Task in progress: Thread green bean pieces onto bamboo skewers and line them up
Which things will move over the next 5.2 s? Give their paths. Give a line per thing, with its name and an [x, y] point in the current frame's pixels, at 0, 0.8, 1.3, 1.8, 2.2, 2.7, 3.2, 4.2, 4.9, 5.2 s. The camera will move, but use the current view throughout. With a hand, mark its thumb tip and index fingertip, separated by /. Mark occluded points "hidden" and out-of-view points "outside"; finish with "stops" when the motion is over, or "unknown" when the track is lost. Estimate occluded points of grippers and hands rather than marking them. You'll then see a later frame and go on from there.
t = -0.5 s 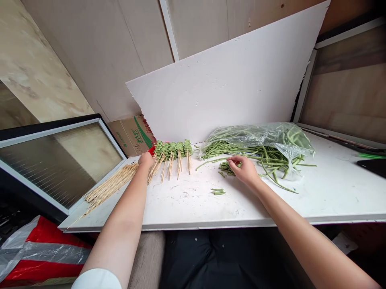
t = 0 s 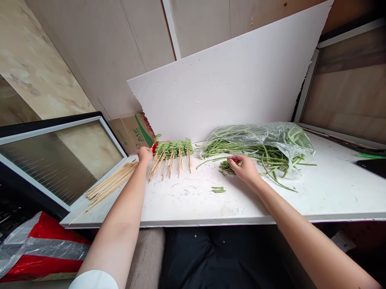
bamboo skewer threaded with green bean pieces: [154, 144] [176, 198] [174, 199] [174, 201] [171, 199] [175, 197] [175, 197] [176, 194] [175, 192] [172, 189]
short green bean piece: hidden hidden hidden hidden hidden [196, 185] [234, 162] [236, 162] hidden hidden
left hand: [152, 149]/[153, 152] [159, 200]/[162, 204] [172, 207]/[175, 194] [171, 208]/[175, 199] [168, 207]/[171, 197] [158, 201]/[161, 204] [155, 201]/[159, 203] [156, 200]/[160, 202] [155, 199]/[159, 200] [154, 198]/[158, 199]
right hand: [230, 160]/[227, 161] [210, 171]/[204, 171] [195, 200]/[185, 194] [182, 205]/[178, 200] [179, 200]/[182, 203] [197, 186]/[201, 187] [233, 161]/[237, 163] [235, 161]/[239, 163] [208, 172]/[212, 177] [178, 204]/[187, 204]

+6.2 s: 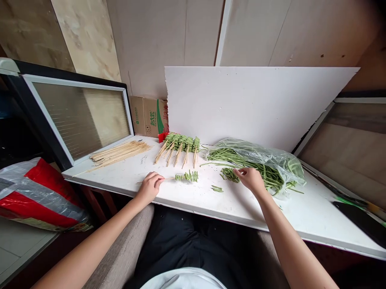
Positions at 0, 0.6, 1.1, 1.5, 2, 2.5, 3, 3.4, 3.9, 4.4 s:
bamboo skewer threaded with green bean pieces: [180, 177] [186, 187] stops
left hand: [162, 179]/[165, 181] [180, 194]/[185, 184] [188, 203]/[192, 188] [188, 203]/[191, 190] [190, 203]/[192, 189] stops
right hand: [233, 169]/[237, 175] [203, 191]/[193, 187] [202, 194]/[191, 189] [201, 196]/[192, 190] [206, 190]/[194, 182] [211, 191]/[197, 192] [206, 191]/[195, 191] [197, 191]/[196, 191] [200, 194]/[197, 193] [200, 193]/[196, 192]

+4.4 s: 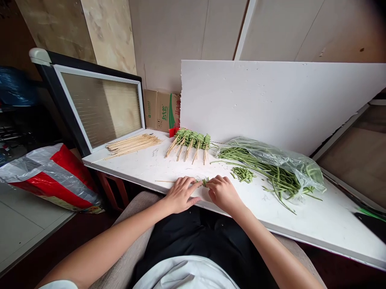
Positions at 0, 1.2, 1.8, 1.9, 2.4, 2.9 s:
bamboo skewer threaded with green bean pieces: [198, 182] [195, 169] [179, 138] [178, 137] [179, 133] [181, 138]
left hand: [201, 199]/[203, 182] [177, 173]/[176, 175] [171, 143]/[170, 146] [170, 140]/[170, 143] [176, 135]/[174, 137] [178, 139]/[177, 141]
right hand: [212, 189]/[206, 188] [228, 177]/[221, 175] [227, 178]/[220, 177] stops

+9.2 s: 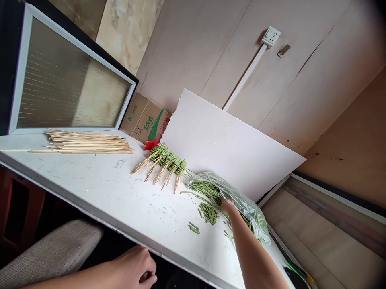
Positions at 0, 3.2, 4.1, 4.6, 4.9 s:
long whole green bean: hidden [198, 185] [188, 193] [169, 210] [130, 209]
left hand: [152, 281]/[141, 286] [182, 218]/[189, 203] [162, 191]/[168, 196] [170, 192]/[169, 193] [198, 223]/[201, 215]
right hand: [221, 206]/[220, 199] [210, 174]/[208, 178] [237, 196]/[223, 195] [217, 202]/[210, 205] [197, 217]/[189, 213]

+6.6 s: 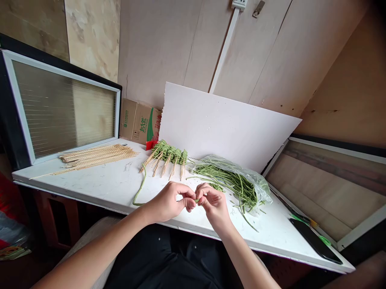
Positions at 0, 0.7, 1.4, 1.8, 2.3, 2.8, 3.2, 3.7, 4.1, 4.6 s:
long whole green bean: [136, 202] [136, 204] [140, 203] [143, 202] [145, 206] [146, 202] [146, 202] [146, 202] [146, 201] [146, 199]
green bean tip: hidden hidden [202, 203] [206, 190] [217, 189] hidden hidden hidden hidden hidden
left hand: [197, 201]/[195, 206] [195, 194]/[191, 206] [196, 201]/[199, 211] [200, 201]/[205, 203] [196, 197]/[202, 199] [196, 199]/[203, 201] [197, 200]/[202, 195] [198, 196]/[197, 185] [195, 198]/[200, 188] [196, 199]/[200, 186]
right hand: [197, 197]/[197, 200] [205, 193]/[196, 193] [202, 194]/[201, 201] [208, 184]/[209, 184] [215, 187]/[217, 187] [216, 184]/[215, 183] [208, 184]/[206, 180] [198, 200]/[196, 194] stops

